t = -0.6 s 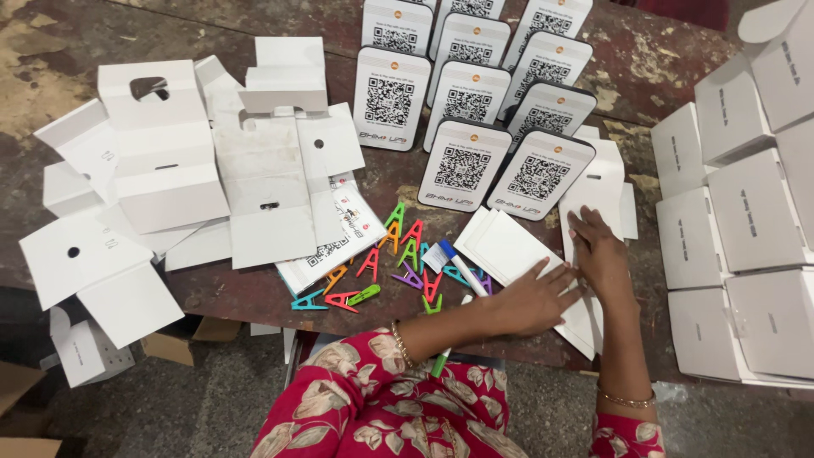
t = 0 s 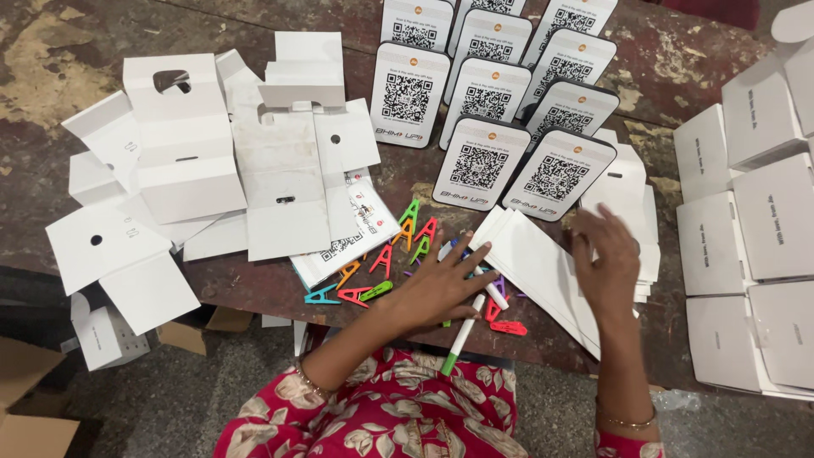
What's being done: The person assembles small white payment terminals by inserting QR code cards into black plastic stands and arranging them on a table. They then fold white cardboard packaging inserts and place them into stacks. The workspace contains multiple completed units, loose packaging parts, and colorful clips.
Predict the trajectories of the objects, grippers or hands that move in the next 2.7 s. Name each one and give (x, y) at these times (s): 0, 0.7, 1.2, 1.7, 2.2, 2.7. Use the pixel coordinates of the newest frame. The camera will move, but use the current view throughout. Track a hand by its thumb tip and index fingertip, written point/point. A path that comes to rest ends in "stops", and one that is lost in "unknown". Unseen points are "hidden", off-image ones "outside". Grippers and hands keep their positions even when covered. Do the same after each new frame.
stained white cardboard insert: (281, 181) (281, 181) (281, 181) (281, 181) (291, 171) (310, 173)
white marker with blue cap: (488, 288) (451, 267) (451, 249) (455, 244) (459, 220) (460, 217)
white marker with green cap: (463, 333) (463, 333) (458, 294) (442, 278) hidden hidden
red plastic clip: (507, 327) (499, 316) (415, 271) stops
left hand: (476, 315)/(494, 273) (445, 305)/(452, 252) (420, 303)/(418, 260) (341, 243)/(313, 201) (343, 251)/(310, 201) (316, 259)/(324, 223)
right hand: (580, 233)/(577, 220) (483, 340)/(479, 278) (470, 301)/(467, 288) (457, 280)/(453, 265) (430, 273)/(418, 259) (431, 274)/(418, 259)

